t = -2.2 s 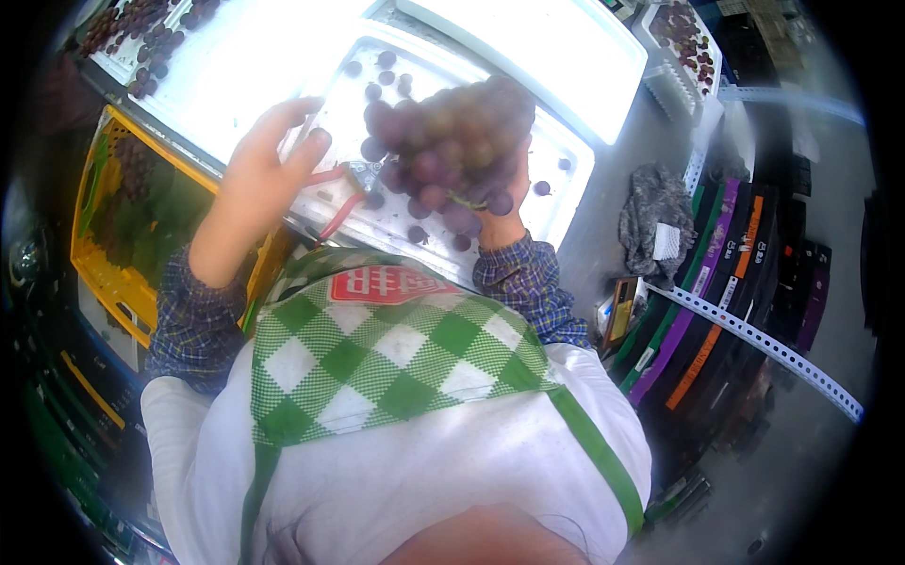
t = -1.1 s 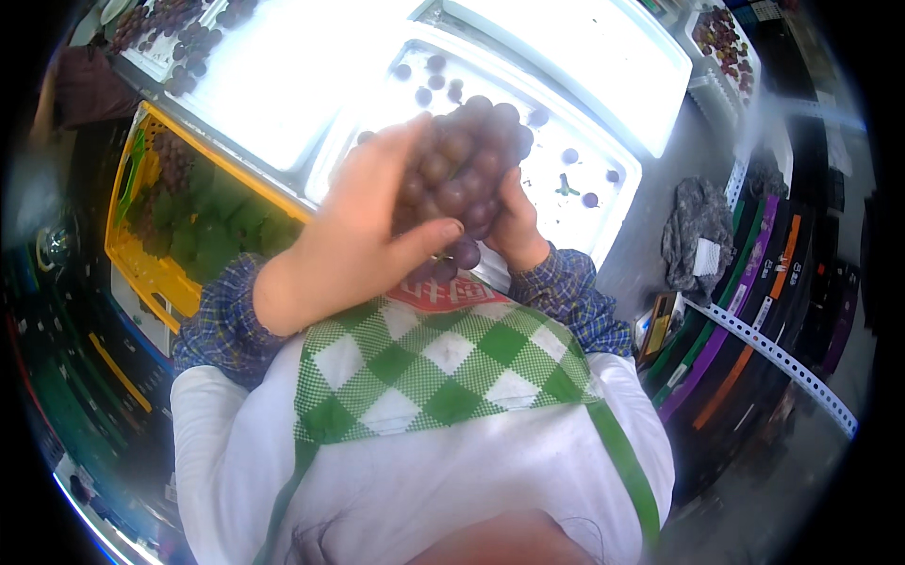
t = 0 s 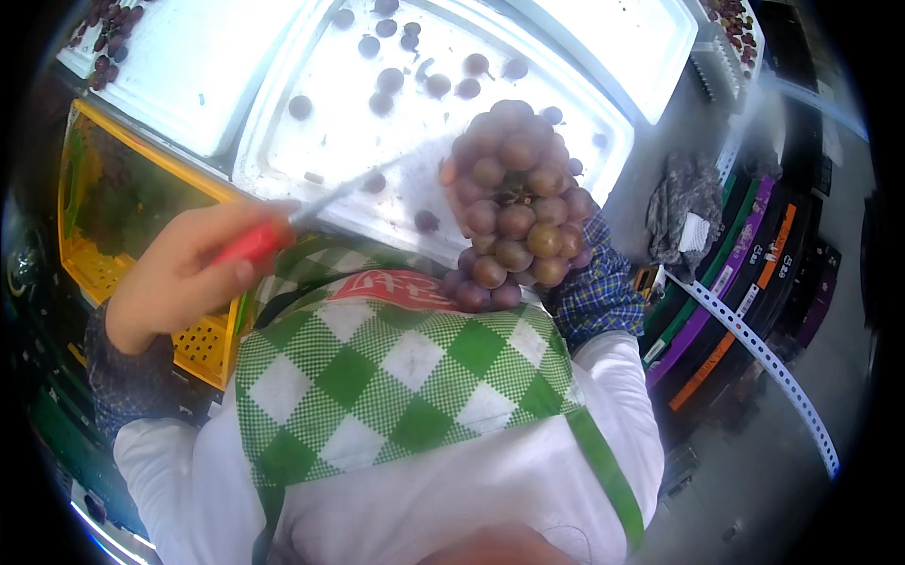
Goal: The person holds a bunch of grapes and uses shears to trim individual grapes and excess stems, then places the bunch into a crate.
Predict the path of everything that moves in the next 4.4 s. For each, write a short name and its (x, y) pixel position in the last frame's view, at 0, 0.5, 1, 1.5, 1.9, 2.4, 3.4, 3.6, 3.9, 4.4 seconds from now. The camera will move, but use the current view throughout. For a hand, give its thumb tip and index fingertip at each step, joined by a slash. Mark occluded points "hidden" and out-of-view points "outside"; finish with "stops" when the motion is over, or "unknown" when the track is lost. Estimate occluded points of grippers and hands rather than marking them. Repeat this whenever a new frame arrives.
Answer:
large bunch of purple grapes: (516, 202) (516, 200) (513, 206) (526, 209) (538, 210) (555, 212) (565, 218) stops
red-handled shears: (286, 229) (361, 258) (426, 241) (439, 251) (463, 252) (473, 261) (462, 265) (463, 262) (465, 259) (472, 258)
left hand: (255, 271)/(287, 213) (295, 325)/(327, 238) (388, 278)/(367, 309) (418, 264)/(379, 331) (414, 308)/(382, 350) (433, 253)/(417, 319) (456, 251)/(419, 312) (446, 250)/(411, 309) (441, 248)/(419, 307) (443, 239)/(437, 295)
right hand: (569, 196)/(500, 151) (566, 219)/(499, 166) (573, 240)/(532, 219) (570, 196)/(511, 168) (582, 198)/(529, 170) (591, 173)/(538, 147) (592, 229)/(571, 161) (596, 222)/(563, 164) (605, 202)/(553, 162) (611, 207)/(556, 173)

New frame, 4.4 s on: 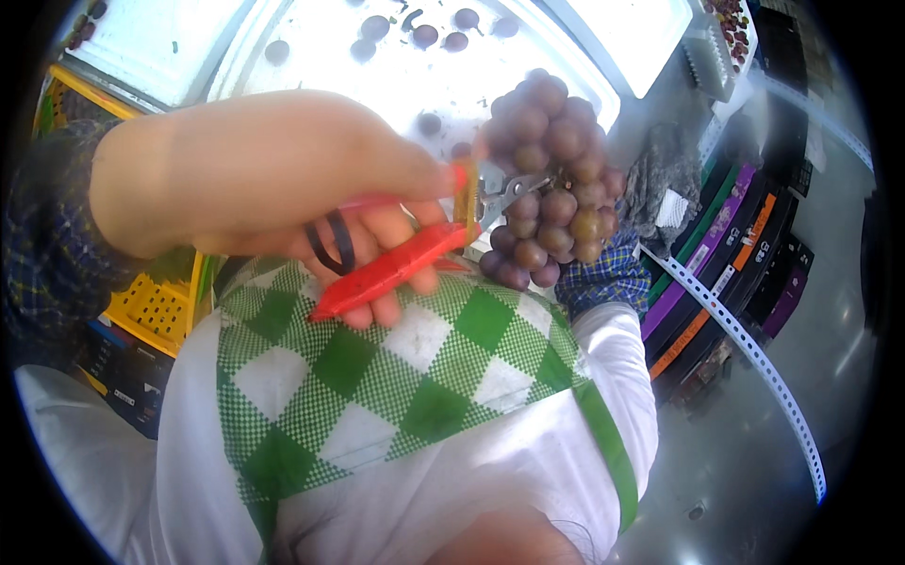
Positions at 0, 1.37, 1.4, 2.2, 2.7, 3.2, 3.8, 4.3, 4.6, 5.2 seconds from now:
large bunch of purple grapes: (549, 178) (542, 180) (542, 180) (530, 174) (530, 173) (532, 170) (535, 174) (537, 173) (546, 175) (550, 166)
red-handled shears: (460, 206) (436, 221) (436, 209) (428, 196) (433, 194) (389, 215) (439, 193) (323, 184) (255, 187) (208, 190)
left hand: (429, 183)/(417, 249) (394, 213)/(363, 274) (389, 197)/(366, 260) (407, 236)/(350, 238) (410, 201)/(360, 239) (354, 208)/(350, 258) (424, 174)/(408, 235) (278, 145)/(283, 223) (243, 196)/(252, 210) (193, 229)/(212, 183)
right hand: (600, 169)/(546, 128) (574, 174)/(520, 138) (574, 174)/(520, 136) (536, 190)/(505, 111) (554, 150)/(493, 95) (543, 142)/(499, 93) (546, 162)/(498, 114) (560, 165)/(511, 117) (582, 180)/(530, 131) (589, 174)/(542, 123)

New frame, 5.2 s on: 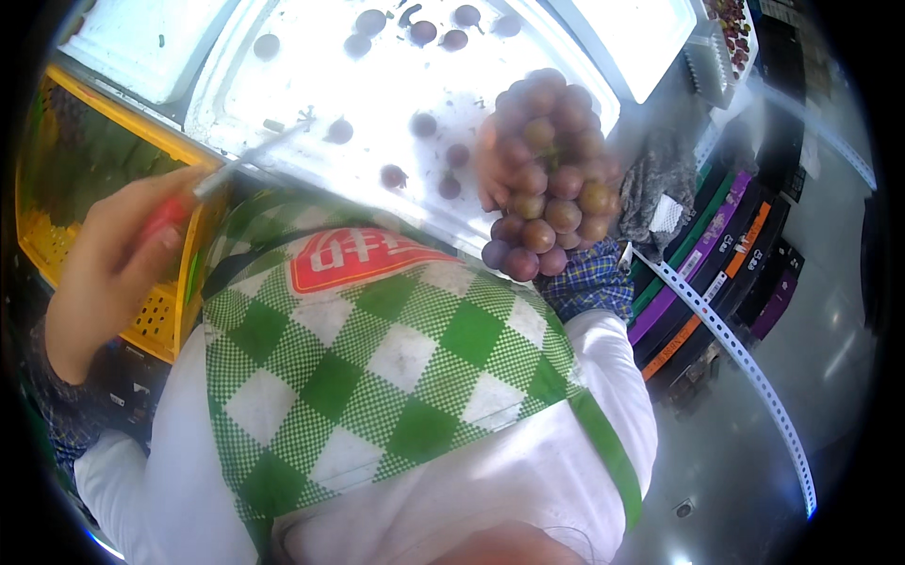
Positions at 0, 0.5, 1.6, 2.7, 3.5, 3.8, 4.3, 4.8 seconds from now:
large bunch of purple grapes: (549, 172) (543, 177) (502, 156) (431, 70) (430, 65) (412, 66) (398, 58) (430, 21)
red-handled shears: (191, 195) (422, 123) (360, 160) (264, 100) hidden hidden (264, 101) (251, 87)
left hand: (175, 236)/(194, 186) (314, 183)/(394, 118) (300, 206)/(346, 133) (252, 126)/(257, 74) (338, 59)/outside (344, 64)/(347, 13) (258, 78)/(249, 50) (231, 146)/(217, 69)
right hand: (588, 182)/(542, 127) (587, 163)/(540, 115) (529, 128)/(475, 105) (547, 35)/outside (545, 32)/outside (507, 26)/outside (513, 21)/outside (540, 7)/outside

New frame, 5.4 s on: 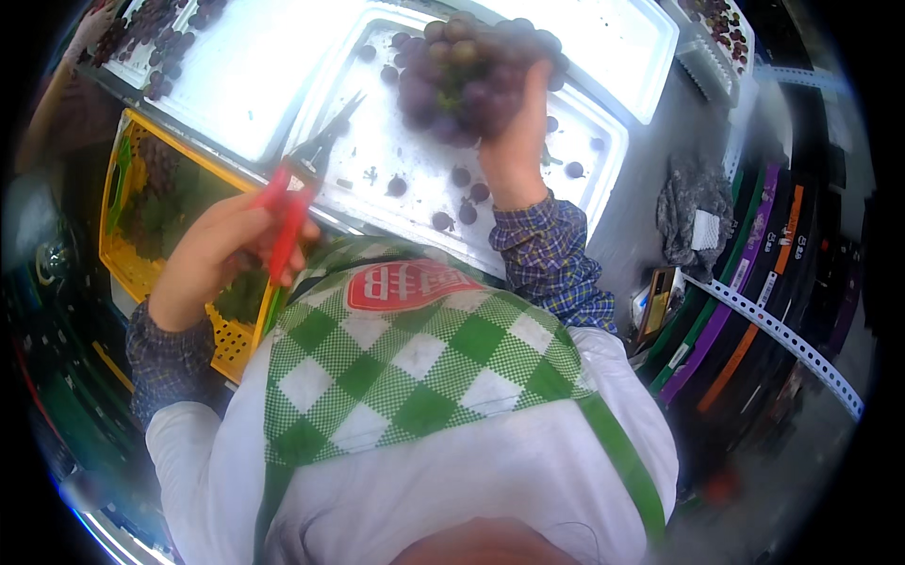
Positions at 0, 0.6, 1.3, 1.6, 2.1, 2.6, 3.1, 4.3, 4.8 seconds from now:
large bunch of purple grapes: (474, 78) (476, 83) (485, 82) (488, 86) (488, 96) (500, 85) (506, 86) stops
red-handled shears: (297, 181) (365, 214) (511, 241) (559, 272) (511, 204) (405, 215) (385, 220) (308, 174) (294, 178)
left hand: (263, 206)/(301, 202) (299, 132)/(357, 162) (341, 112)/(402, 152) (355, 111)/(418, 171) (380, 143)/(389, 226) (316, 192)/(358, 239) (263, 159)/(353, 220) (244, 224)/(271, 133) (249, 225)/(271, 136)
right hand: (551, 63)/(491, 45) (555, 69)/(487, 46) (562, 68)/(510, 39) (572, 70)/(512, 42) (579, 79)/(516, 45) (588, 83)/(531, 48) (592, 87)/(547, 43) (589, 89)/(543, 47) (585, 87)/(540, 48)

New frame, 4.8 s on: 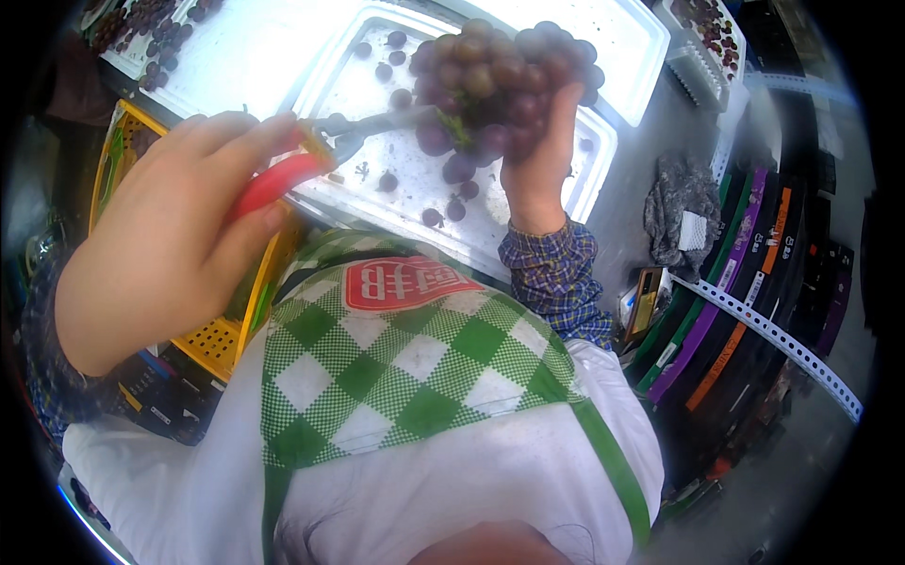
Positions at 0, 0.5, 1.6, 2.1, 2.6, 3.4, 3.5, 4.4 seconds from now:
large bunch of purple grapes: (499, 92) (494, 91) (480, 96) (479, 101) (436, 102) (362, 107) (342, 107) (233, 67)
red-handled shears: (311, 150) (309, 156) (332, 188) (285, 192) stops
left hand: (245, 213)/(272, 123) (264, 213)/(288, 138) (348, 218)/(340, 159) (328, 163)/(323, 118) (308, 131)/(315, 92) (303, 43)/(354, 59) (293, 41)/(356, 58) (226, 63)/(267, 45)
right hand: (580, 88)/(536, 50) (576, 87)/(532, 46) (565, 76)/(507, 52) (530, 70)/(477, 52) (484, 67)/(435, 56) (417, 31)/(368, 66) (394, 38)/(355, 76) (301, 72)/(301, 53)

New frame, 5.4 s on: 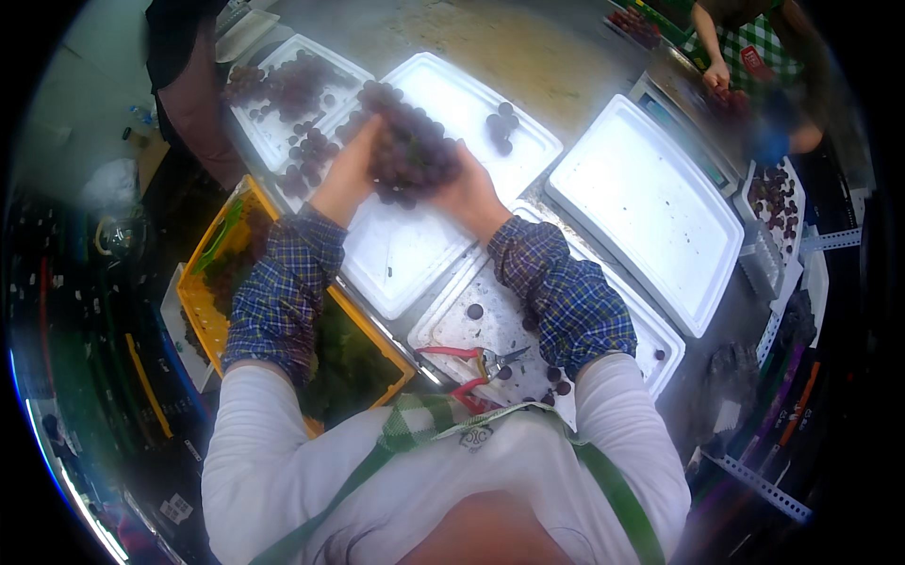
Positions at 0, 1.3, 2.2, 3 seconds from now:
large bunch of purple grapes: (404, 144) (385, 184) stops
green grape leaves: (339, 360) (296, 356) (322, 330) (343, 347)
left hand: (375, 116)/(396, 123) (244, 284)/(252, 288) (290, 313)/(278, 304) (323, 331)/(317, 340)
right hand: (459, 138)/(422, 142) (429, 191)/(433, 192) (333, 313)/(323, 309) (315, 275)/(312, 276)

